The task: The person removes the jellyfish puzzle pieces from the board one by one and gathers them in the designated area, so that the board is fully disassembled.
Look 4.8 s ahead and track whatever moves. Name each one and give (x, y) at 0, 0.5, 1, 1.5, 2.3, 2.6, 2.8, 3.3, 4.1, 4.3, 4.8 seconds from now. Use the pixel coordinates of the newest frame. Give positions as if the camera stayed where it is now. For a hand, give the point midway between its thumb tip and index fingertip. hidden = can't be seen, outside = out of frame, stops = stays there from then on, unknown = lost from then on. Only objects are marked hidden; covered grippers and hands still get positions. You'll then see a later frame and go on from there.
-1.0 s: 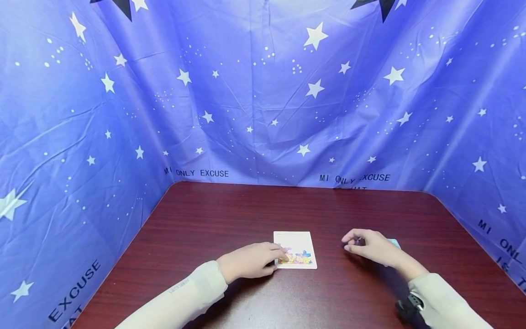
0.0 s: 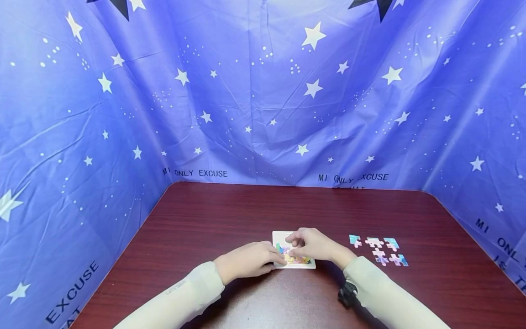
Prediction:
green and lilac puzzle piece: (282, 249) (282, 249) (282, 248) (283, 248) (308, 241) (325, 241) (342, 245) (362, 255) stops
right hand: (293, 250) (292, 252) (291, 247) (291, 247) (315, 240) (332, 242) (349, 244) (368, 254) (366, 254) (365, 253) (360, 249)

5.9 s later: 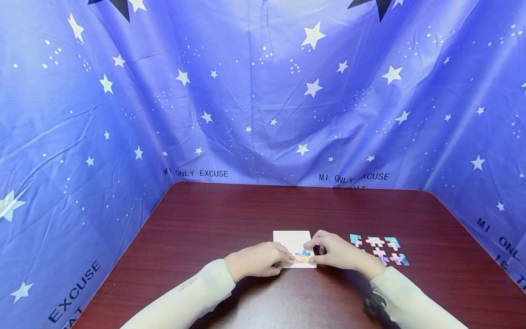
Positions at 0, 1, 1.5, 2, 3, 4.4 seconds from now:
blue and orange corner puzzle piece: (306, 257) (306, 257) (306, 256) (309, 256) (384, 267) (407, 276)
right hand: (311, 255) (310, 258) (311, 256) (314, 254) (389, 263) (413, 273)

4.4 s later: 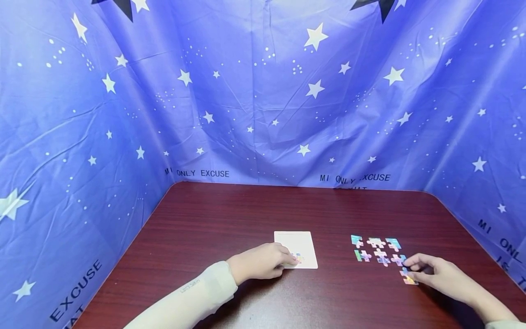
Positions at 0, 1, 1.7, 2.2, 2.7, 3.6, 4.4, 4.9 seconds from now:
pink and yellow puzzle piece: (297, 258) (297, 258) (297, 258) (297, 258) (294, 259) (294, 257) (300, 256) (326, 262)
right hand: (414, 274) (373, 263) (330, 260) (304, 257) (298, 261) (298, 260) (303, 255) (331, 261)

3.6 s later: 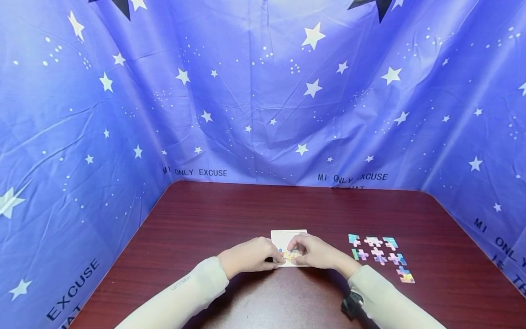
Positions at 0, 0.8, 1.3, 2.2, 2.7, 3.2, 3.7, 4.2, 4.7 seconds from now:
pink and yellow puzzle piece: (292, 256) (298, 255) (323, 261) (382, 271) (384, 272) stops
right hand: (296, 259) (300, 254) (328, 260) (389, 270) (390, 272) (390, 272) (385, 268) (354, 259) (314, 255)

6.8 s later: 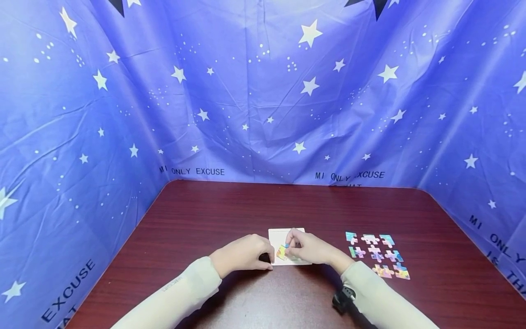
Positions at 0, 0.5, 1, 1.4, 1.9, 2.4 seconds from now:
yellow corner puzzle piece with blue tab: (283, 252) (296, 252) (337, 260) (362, 267) (361, 267) hidden
right hand: (291, 251) (303, 250) (343, 256) (369, 262) (368, 263) unknown

